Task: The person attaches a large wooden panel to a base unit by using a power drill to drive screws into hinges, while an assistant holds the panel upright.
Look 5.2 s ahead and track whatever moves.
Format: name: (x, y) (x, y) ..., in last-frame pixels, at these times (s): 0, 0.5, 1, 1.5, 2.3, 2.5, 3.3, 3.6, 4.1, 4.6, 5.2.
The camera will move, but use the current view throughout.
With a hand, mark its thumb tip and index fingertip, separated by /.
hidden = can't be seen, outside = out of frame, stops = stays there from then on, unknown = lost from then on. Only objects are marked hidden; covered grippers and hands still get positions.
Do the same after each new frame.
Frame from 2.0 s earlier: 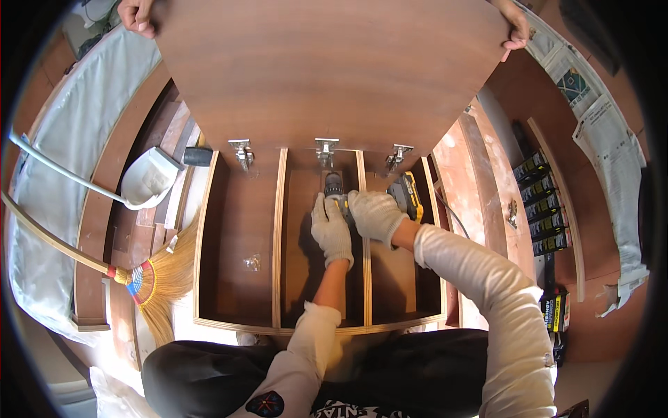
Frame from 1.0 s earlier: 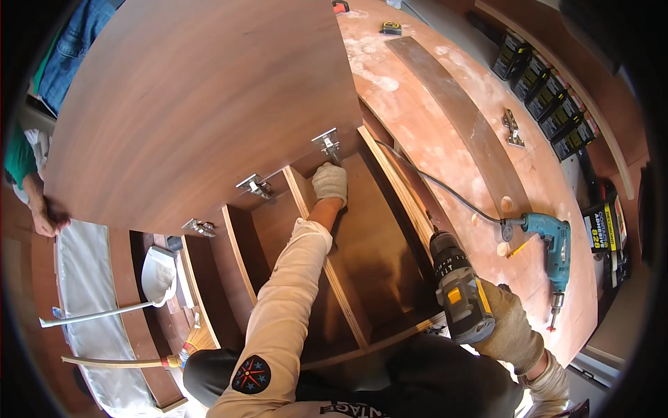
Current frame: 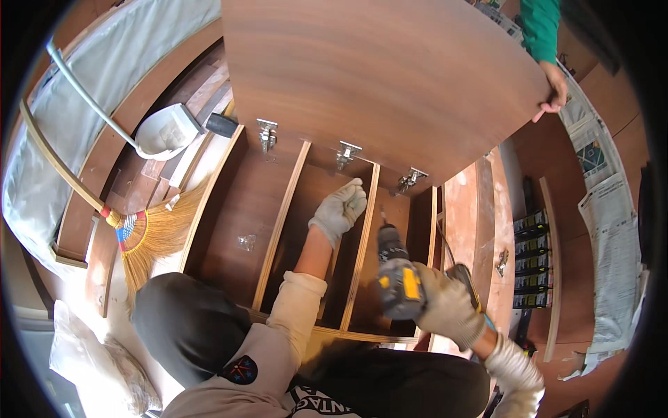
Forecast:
yellow and grey cordless drill: (401, 284) (352, 259) (355, 261) (386, 267) (390, 238) (389, 236) (393, 236) (387, 231) (396, 229) (394, 231) (401, 230)
left hand: (352, 186)/(358, 182) (329, 182)/(335, 177) (330, 184)/(334, 182) (390, 190)/(394, 194) (402, 188)/(403, 190) (401, 186)/(403, 189) (402, 186)/(404, 188) (395, 185)/(396, 190) (390, 223)/(381, 223) (385, 224)/(380, 225) (390, 220)/(390, 229)
right hand: (409, 303)/(416, 268) (378, 276)/(370, 239) (381, 275)/(373, 241) (413, 278)/(415, 261) (410, 250)/(412, 239) (408, 249)/(411, 239) (411, 248)/(413, 238) (408, 244)/(411, 234) (410, 245)/(413, 237) (407, 247)/(412, 239) (414, 242)/(416, 234)

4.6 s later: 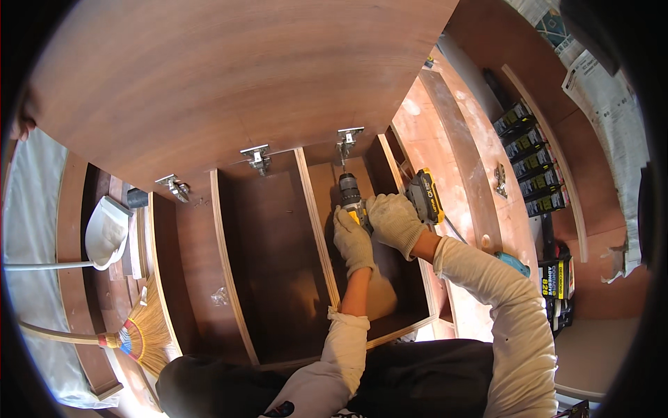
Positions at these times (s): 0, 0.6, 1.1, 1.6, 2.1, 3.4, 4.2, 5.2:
yellow and grey cordless drill: (356, 209) (363, 204) (381, 246) (397, 255) (385, 270) (388, 255) (389, 253) (386, 258)
left hand: (340, 209)/(338, 208) (345, 200)/(353, 206) (350, 180)/(344, 173) (348, 170)/(343, 173) (349, 177)/(343, 179) (348, 170)/(350, 171) (355, 174)/(358, 173) (342, 171)/(346, 173)
right hand: (379, 220)/(380, 208) (383, 211)/(383, 201) (413, 254)/(414, 238) (415, 268)/(419, 250) (414, 273)/(413, 262) (413, 254)/(415, 245) (414, 252)/(414, 242) (408, 253)/(410, 241)

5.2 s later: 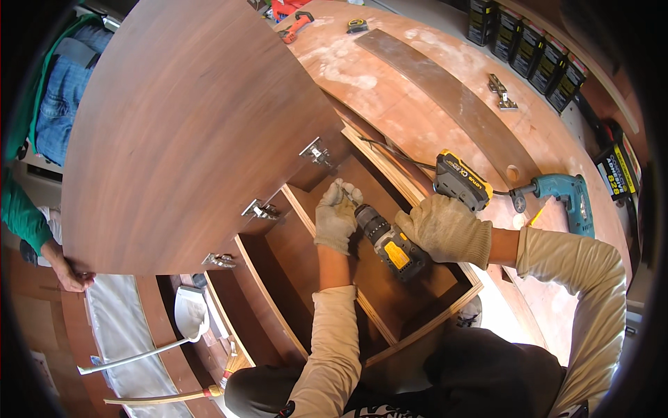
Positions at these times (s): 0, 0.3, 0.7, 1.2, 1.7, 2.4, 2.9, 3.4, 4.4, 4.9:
yellow and grey cordless drill: (397, 250) (397, 248) (400, 242) (376, 204) (372, 200) (371, 203) (369, 197) (362, 192) (376, 199) (376, 186)
left hand: (333, 184)/(338, 182) (335, 184)/(339, 181) (345, 178)/(349, 177) (331, 158)/(333, 154) (329, 158)/(332, 155) (353, 213)/(372, 208) (349, 202)/(369, 201) (359, 186)/(373, 197) (345, 176)/(343, 179) (362, 193)/(361, 192)
right hand: (420, 234)/(416, 221) (420, 233)/(416, 220) (424, 226)/(422, 217) (398, 188)/(396, 181) (390, 182)/(390, 176) (389, 186)/(390, 180) (385, 182)/(385, 174) (384, 183)/(383, 176) (394, 180)/(389, 171) (399, 179)/(389, 168)

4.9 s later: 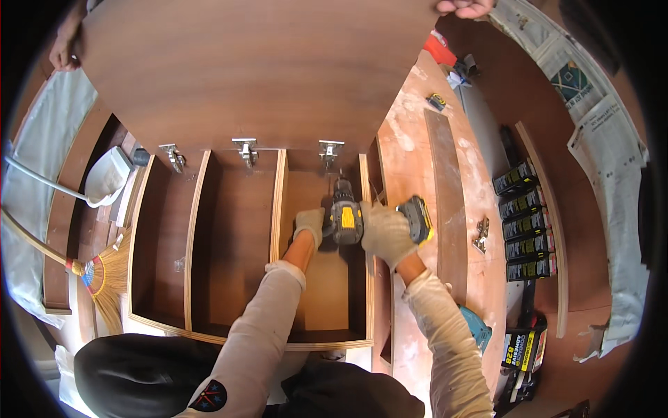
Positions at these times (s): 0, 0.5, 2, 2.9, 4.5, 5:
yellow and grey cordless drill: (348, 217) (353, 301) (348, 243) (345, 222) (364, 350) (359, 310)
left hand: (321, 210)/(321, 208) (325, 204)/(336, 203) (332, 176)/(339, 177) (334, 214)/(332, 211) (245, 211)/(248, 201) (258, 205)/(255, 205)
right hand: (368, 227)/(368, 213) (376, 303)/(372, 275) (373, 237)/(374, 229) (367, 221)/(367, 213) (365, 367)/(375, 341) (357, 348)/(360, 304)

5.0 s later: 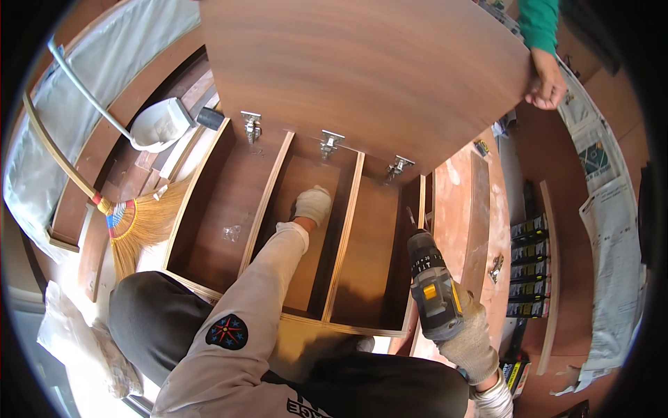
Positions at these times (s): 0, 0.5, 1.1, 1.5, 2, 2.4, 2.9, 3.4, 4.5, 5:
yellow and grey cordless drill: (436, 293) (377, 287) (412, 318) (396, 306) (380, 297) (381, 304) (366, 298) (345, 279) (335, 286) (333, 284)
small dark screw: hidden hidden (336, 204) (333, 205) (330, 210) (330, 220) (333, 218) hidden hidden hidden
left hand: (322, 197)/(319, 196) (349, 194)/(347, 194) (336, 207)/(329, 200) (332, 208)/(326, 201) (326, 214)/(323, 206) (322, 223)/(325, 218) (324, 219)/(329, 215) (345, 194)/(365, 183) (334, 183)/(344, 160) (336, 184)/(345, 160)
right hand: (426, 325)/(439, 288) (366, 326)/(373, 297) (365, 361)/(374, 326) (348, 351)/(353, 326) (337, 341)/(340, 309) (354, 346)/(355, 315) (339, 335)/(352, 292) (330, 309)/(347, 261) (338, 307)/(355, 254) (336, 304)/(353, 254)

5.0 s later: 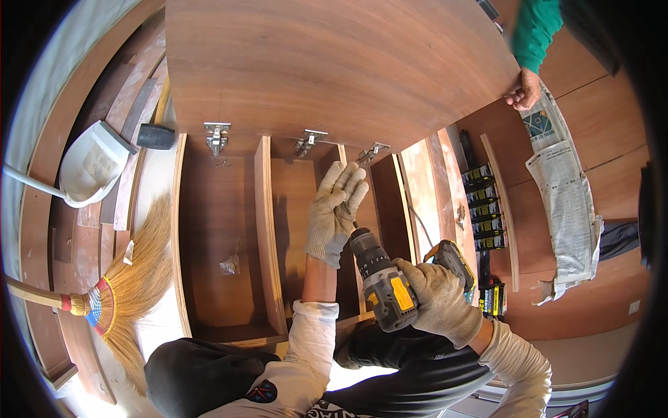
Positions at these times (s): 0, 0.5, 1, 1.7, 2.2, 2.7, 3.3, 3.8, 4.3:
yellow and grey cordless drill: (389, 291) (389, 293) (380, 289) (328, 230) (313, 218) (302, 227) (307, 224) (295, 214) (297, 214)
left hand: (344, 192)/(342, 164) (345, 197)/(344, 164) (348, 187)/(356, 174) (315, 163)/(320, 166) (309, 165)/(310, 158) (288, 176)/(290, 173) (300, 171)/(300, 168) (296, 162)/(298, 158) (296, 163)/(295, 162)
right hand: (396, 304)/(400, 260) (398, 302)/(400, 264) (403, 289)/(400, 257) (354, 226)/(353, 216) (334, 224)/(332, 209) (311, 225)/(313, 216) (321, 229)/(320, 220) (315, 218)/(316, 207) (322, 219)/(321, 206)

